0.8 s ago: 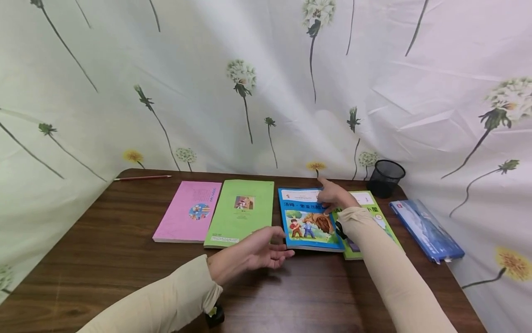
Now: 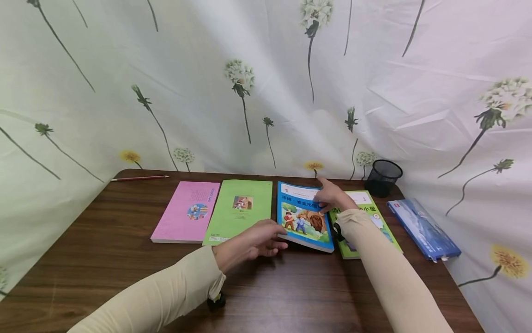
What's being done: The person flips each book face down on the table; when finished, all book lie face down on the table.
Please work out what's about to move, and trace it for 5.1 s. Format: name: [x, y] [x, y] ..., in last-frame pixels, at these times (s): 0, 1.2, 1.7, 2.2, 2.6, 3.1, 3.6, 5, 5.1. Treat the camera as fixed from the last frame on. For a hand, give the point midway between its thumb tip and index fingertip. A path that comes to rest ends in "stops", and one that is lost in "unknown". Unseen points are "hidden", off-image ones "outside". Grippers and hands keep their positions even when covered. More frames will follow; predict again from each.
blue book: [303, 216] [299, 223] [301, 223] [305, 220] [308, 211] [304, 200] [304, 197] [300, 212] [301, 213]
left hand: [274, 230] [274, 225] [276, 225] [278, 215] [278, 219] [277, 223] [274, 224] [265, 225] [266, 226]
right hand: [305, 186] [265, 175] [266, 173] [276, 163] [289, 157] [301, 154] [307, 153] [305, 178] [305, 180]

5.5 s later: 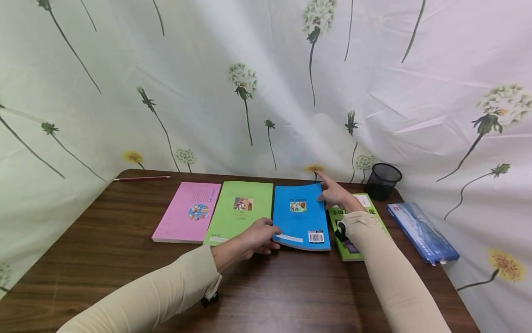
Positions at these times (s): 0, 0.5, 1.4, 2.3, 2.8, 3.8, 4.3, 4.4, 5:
left hand: [266, 226] [267, 226] [273, 228] [273, 226] [272, 226] [303, 244] [323, 253] [326, 250] [335, 247]
right hand: [306, 184] [305, 185] [304, 185] [302, 188] [302, 188] [316, 190] [340, 192] [343, 192] [349, 196]

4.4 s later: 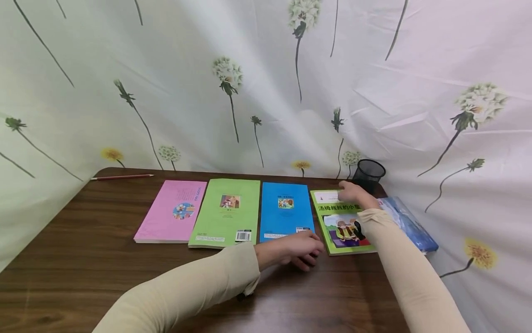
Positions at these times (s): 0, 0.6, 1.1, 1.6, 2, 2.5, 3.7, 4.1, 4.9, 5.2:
small lime-green book: [347, 220] [347, 220] [346, 220] [347, 222] [347, 222] [345, 220] [346, 229] [350, 229] [348, 206] [349, 206]
left hand: [313, 246] [322, 242] [321, 241] [316, 240] [324, 239] [323, 234] [325, 232] [326, 230] [318, 224] [318, 227]
right hand: [329, 188] [335, 193] [335, 195] [337, 196] [338, 196] [336, 196] [302, 182] [307, 179] [333, 164] [341, 166]

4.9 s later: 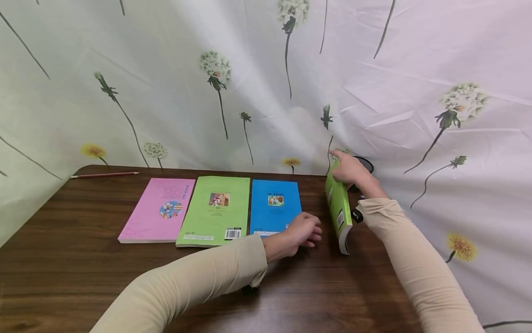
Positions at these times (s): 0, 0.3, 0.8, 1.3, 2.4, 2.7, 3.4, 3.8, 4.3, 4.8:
small lime-green book: [338, 203] [338, 203] [337, 198] [337, 197] [338, 206] [336, 209] [334, 211] stops
right hand: [323, 162] [330, 163] [337, 158] [341, 159] [340, 172] [337, 175] [333, 179] [333, 182] [331, 184] [329, 185]

